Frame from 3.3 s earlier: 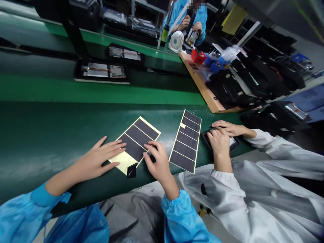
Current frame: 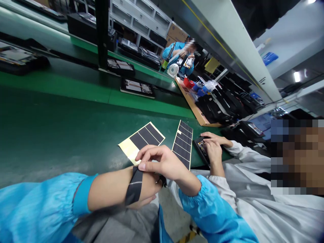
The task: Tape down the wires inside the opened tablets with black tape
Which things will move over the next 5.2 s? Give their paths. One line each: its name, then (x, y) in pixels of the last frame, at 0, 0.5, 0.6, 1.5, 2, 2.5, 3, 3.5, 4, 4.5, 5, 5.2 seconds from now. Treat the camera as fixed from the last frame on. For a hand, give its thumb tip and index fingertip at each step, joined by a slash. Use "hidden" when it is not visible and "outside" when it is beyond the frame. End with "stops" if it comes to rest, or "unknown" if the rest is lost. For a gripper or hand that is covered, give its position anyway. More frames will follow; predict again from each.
opened tablet in black foam tray: (138, 88) (138, 88) (138, 88) (147, 89) (117, 131) (117, 144) (117, 143) (114, 143) stops
large black tape rectangle: (134, 186) (78, 178) (91, 162) hidden hidden (58, 210) (55, 216) (75, 218) (74, 216) (56, 215) (75, 202) (68, 212)
small black tape piece: (162, 180) (145, 156) (144, 151) (95, 157) (66, 161) (80, 156) (90, 153) (113, 156) (111, 156) (104, 155) stops
narrow black tape piece: hidden hidden hidden hidden (155, 103) (142, 117) (118, 149) (125, 152) (121, 153) (127, 155) stops
left hand: (155, 187)/(159, 184) (139, 153)/(135, 150) (146, 154)/(144, 151) unknown
right hand: (136, 169)/(142, 171) (149, 157)/(151, 158) (149, 154)/(150, 153) (160, 90)/(164, 90) (140, 116)/(155, 102) (132, 139)/(142, 115) (113, 172)/(120, 150) (121, 171)/(124, 153) (120, 171)/(124, 154) (121, 174)/(129, 156) (127, 166)/(132, 151) (124, 171)/(127, 156)

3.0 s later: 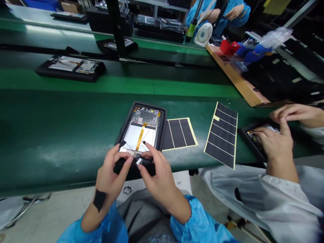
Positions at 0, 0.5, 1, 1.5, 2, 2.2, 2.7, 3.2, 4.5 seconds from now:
opened tablet in black foam tray: (142, 136) (138, 137) (136, 138) (136, 141) (136, 138) (135, 136) (136, 136) (137, 136) (120, 135)
large black tape rectangle: (100, 199) (115, 204) (113, 202) (98, 202) (112, 190) (108, 198) (99, 200) (100, 183) (104, 205)
small black tape piece: (123, 144) (141, 148) (139, 148) (132, 148) (134, 147) (134, 147) (136, 147) (144, 150) (137, 155)
narrow black tape piece: (144, 142) (152, 145) (148, 146) (154, 149) (155, 150) (155, 150) (163, 145) (167, 137) (154, 146)
left hand: (129, 158)/(128, 156) (142, 163)/(143, 147) (141, 163)/(140, 147) (140, 165)/(135, 148) (139, 163)/(147, 156) (143, 167)/(144, 153) (138, 163)/(139, 148) (131, 161)/(147, 154) (132, 171)/(139, 160)
right hand: (142, 166)/(146, 144) (150, 164)/(151, 146) (149, 165)/(150, 148) (150, 168)/(156, 150) (156, 160)/(159, 145) (153, 165)/(154, 150) (153, 166)/(164, 147) (161, 156)/(166, 137) (154, 160)/(152, 146)

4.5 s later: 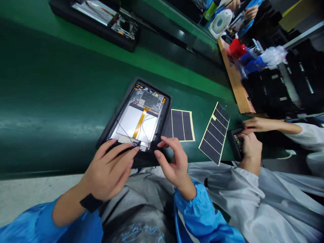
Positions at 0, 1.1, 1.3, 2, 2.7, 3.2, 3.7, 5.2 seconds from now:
opened tablet in black foam tray: (139, 122) (142, 118) (141, 119) (143, 117) (142, 117) (144, 116) (143, 114) (145, 115)
large black tape rectangle: (91, 202) (107, 186) (98, 168) (89, 172) (107, 170) (111, 147) (117, 134) (101, 116)
small black tape piece: (136, 144) (146, 143) (147, 143) (136, 132) (147, 129) (165, 132) (167, 132) (159, 119)
narrow black tape piece: (159, 138) (169, 145) (164, 151) (150, 144) (151, 143) (152, 144) (152, 143) (149, 143)
left hand: (126, 160)/(139, 150) (141, 153)/(150, 147) (140, 145)/(147, 143) (136, 142)/(136, 134) (140, 139)/(147, 130) (147, 138)/(165, 133) (149, 138)/(166, 134) (150, 126)/(157, 122)
right hand: (156, 152)/(159, 137) (173, 160)/(167, 147) (169, 166)/(160, 152) (162, 157)/(149, 145) (163, 154)/(150, 146) (161, 157)/(148, 146) (155, 155)/(148, 146) (163, 154)/(160, 146)

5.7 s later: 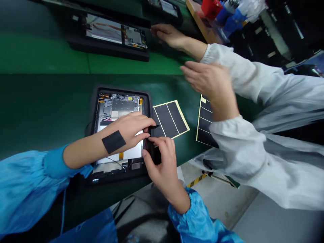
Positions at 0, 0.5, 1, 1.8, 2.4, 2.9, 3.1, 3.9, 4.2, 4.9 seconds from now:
large black tape rectangle: (114, 142) (98, 133) (113, 124) (114, 121) (118, 120) (120, 121) (121, 121) (99, 147) (102, 136) (101, 126)
small black tape piece: (154, 126) (151, 128) (152, 119) (153, 104) (151, 103) (151, 101) (151, 101) hidden hidden (152, 112)
left hand: (149, 132)/(153, 129) (144, 130)/(151, 129) (148, 121)/(153, 121) (143, 108)/(153, 106) (139, 104)/(150, 103) (143, 108)/(151, 103) (143, 108)/(152, 103) (140, 142)/(159, 141) (138, 130)/(153, 131) (137, 122)/(153, 112)
right hand: (147, 150)/(146, 142) (147, 149)/(147, 137) (147, 150)/(142, 144) (148, 133)/(145, 136) (145, 125)/(143, 126) (145, 135)/(143, 138) (144, 127)/(144, 130) (141, 121)/(144, 122) (149, 124)/(143, 122) (136, 152)/(136, 133)

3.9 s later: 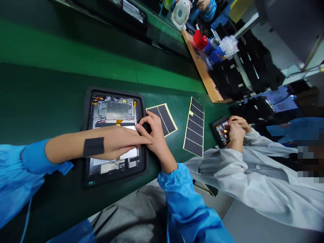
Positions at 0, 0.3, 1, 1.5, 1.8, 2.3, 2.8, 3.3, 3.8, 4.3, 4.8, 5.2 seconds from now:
large black tape rectangle: (94, 146) (98, 136) (98, 126) (98, 128) (98, 127) (99, 127) (100, 128) (102, 130) (102, 127) (101, 124) (106, 122) (106, 126)
left hand: (134, 144)/(152, 145) (133, 133)/(147, 135) (134, 125)/(149, 118) (131, 123)/(145, 118) (131, 123)/(146, 122) (130, 123)/(145, 122) (130, 124)/(146, 123) (130, 122)/(143, 121) (129, 124)/(147, 119) (134, 125)/(147, 120) (145, 119)/(144, 124) (142, 117)/(147, 115)
right hand: (136, 125)/(138, 127) (143, 129)/(138, 126) (130, 154)/(131, 136) (124, 160)/(134, 132) (127, 156)/(134, 132) (137, 153)/(137, 141) (142, 144)/(138, 146) (139, 141)/(136, 139) (143, 135)/(151, 123) (150, 119)/(149, 119) (150, 124)/(148, 125) (147, 143)/(149, 138)

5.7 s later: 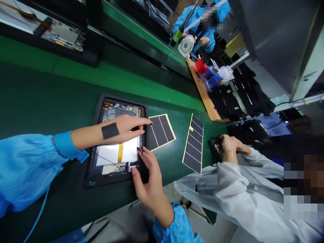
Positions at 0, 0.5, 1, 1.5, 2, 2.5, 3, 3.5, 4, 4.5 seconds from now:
small black tape piece: (151, 124) (151, 134) (152, 126) (151, 124) stops
left hand: (143, 130)/(152, 124) (137, 136)/(151, 136) (137, 130)/(149, 129) (138, 128)/(152, 125) (137, 128)/(151, 125) stops
right hand: (135, 171)/(141, 152) (135, 173)/(144, 155) (143, 146)/(144, 142) (140, 142)/(140, 140) (141, 145)/(143, 145) (140, 139)/(138, 139) (148, 141)/(142, 139) (142, 144)/(138, 144) stops

